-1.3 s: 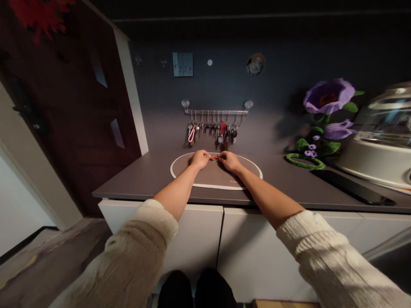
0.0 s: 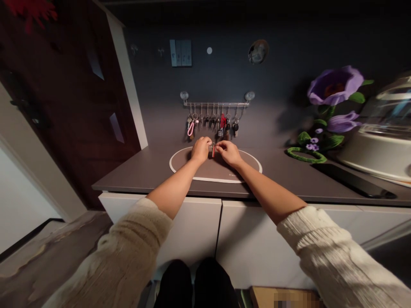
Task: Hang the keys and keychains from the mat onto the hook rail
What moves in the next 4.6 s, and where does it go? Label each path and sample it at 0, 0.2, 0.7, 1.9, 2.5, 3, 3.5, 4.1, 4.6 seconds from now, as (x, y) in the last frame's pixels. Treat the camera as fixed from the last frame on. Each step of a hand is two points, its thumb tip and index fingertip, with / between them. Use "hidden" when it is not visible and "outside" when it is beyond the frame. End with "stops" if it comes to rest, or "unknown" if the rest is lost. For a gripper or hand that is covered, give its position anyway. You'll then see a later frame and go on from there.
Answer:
small dark red keychain: (213, 150) (212, 149) (214, 149) (243, 129) (247, 118) (248, 122) (245, 121) stops
left hand: (209, 143)/(212, 145) (209, 141)/(212, 144) (212, 141)/(214, 142) (217, 151)/(218, 154) (217, 152)/(217, 155) (216, 153)/(217, 156) (217, 146)/(214, 134) (201, 165)/(185, 132) (197, 154)/(183, 132)
right hand: (217, 147)/(215, 147) (215, 147)/(214, 146) (216, 144)/(216, 145) (242, 126)/(243, 128) (248, 116)/(248, 114) (246, 121)/(247, 120) unknown

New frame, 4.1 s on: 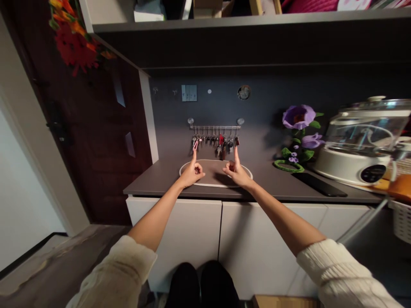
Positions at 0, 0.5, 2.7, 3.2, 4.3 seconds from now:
pink loop keychain: (195, 145) (195, 145) (209, 139) (200, 165) (205, 171)
bunch of dark and silver keys: (211, 141) (211, 141) (216, 136) (216, 167) (214, 170)
left hand: (205, 174)/(193, 150) (201, 166)/(190, 149) (210, 127)/(208, 129) (206, 158)/(205, 157) (190, 147)/(191, 164)
right hand: (224, 169)/(232, 149) (228, 163)/(234, 149) (224, 130)/(227, 127) (220, 164)/(218, 161) (230, 149)/(228, 165)

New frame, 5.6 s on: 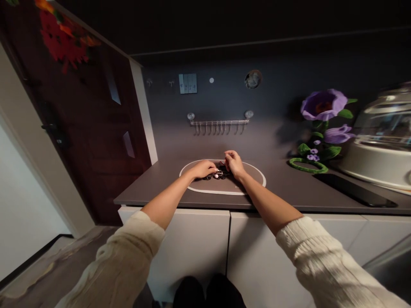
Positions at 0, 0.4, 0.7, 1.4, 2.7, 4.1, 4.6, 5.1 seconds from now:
pink loop keychain: hidden hidden hidden hidden (209, 168) (189, 138) (189, 140) hidden
left hand: (218, 170)/(215, 175) (212, 164)/(211, 169) (207, 159)/(207, 162) (208, 157)/(208, 159) (211, 154)/(212, 159) (186, 149)/(187, 153) stops
right hand: (227, 155)/(225, 153) (221, 158)/(219, 157) (219, 160)/(217, 159) (211, 162)/(214, 163) (216, 154)/(216, 154) (199, 130)/(197, 132) (198, 132)/(196, 133) unknown

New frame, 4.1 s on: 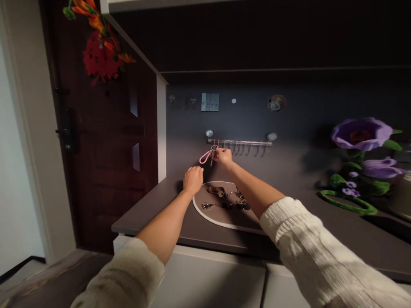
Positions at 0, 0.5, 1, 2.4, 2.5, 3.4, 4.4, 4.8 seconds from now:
brown strap keychain: (216, 190) (216, 190) (216, 190) hidden hidden (219, 186) (222, 182) (224, 178)
left hand: (202, 169)/(202, 173) (202, 169)/(202, 173) (205, 170)/(204, 175) (222, 194)/(223, 196) (221, 193)/(223, 194) (217, 178)/(217, 178) (214, 173)/(215, 176) (212, 176)/(213, 180)

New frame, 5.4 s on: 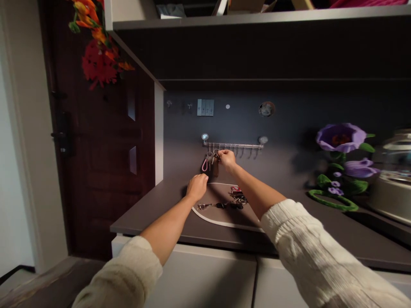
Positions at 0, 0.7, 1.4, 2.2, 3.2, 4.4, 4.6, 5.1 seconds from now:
small silver key on ring: (203, 206) (203, 206) (203, 206) (203, 206) (202, 202) (207, 195) (208, 194) (211, 193)
left hand: (206, 177)/(207, 181) (206, 176)/(207, 181) (206, 177)/(207, 181) (210, 191)/(208, 190) (206, 201)/(202, 200) (208, 187)/(205, 188) (209, 188)/(206, 190) (211, 189)/(208, 191)
right hand: (219, 152)/(217, 153) (216, 152)/(215, 153) (215, 158)/(216, 159) (220, 190)/(218, 189) (220, 194)/(217, 193) (211, 193)/(209, 191) (212, 192)/(210, 192) (213, 191)/(212, 193)

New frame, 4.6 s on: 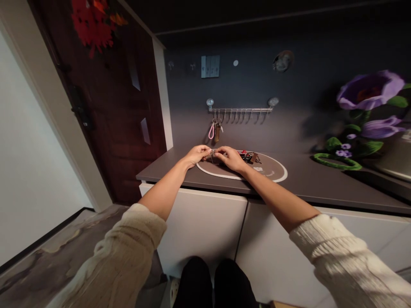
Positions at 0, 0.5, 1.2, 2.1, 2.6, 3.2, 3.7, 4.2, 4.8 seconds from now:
small silver key on ring: (212, 154) (215, 153) (229, 129) (224, 123) (223, 125) stops
left hand: (214, 150)/(211, 152) (215, 151)/(213, 153) (218, 138)/(218, 143) (218, 147)/(218, 150) (218, 147)/(217, 150) (219, 148)/(219, 151) (224, 157)/(223, 156) (223, 165)/(225, 163) (224, 161)/(224, 161)
right hand: (216, 153)/(214, 154) (217, 153)/(217, 154) (232, 128)/(231, 130) (228, 118)/(225, 120) unknown

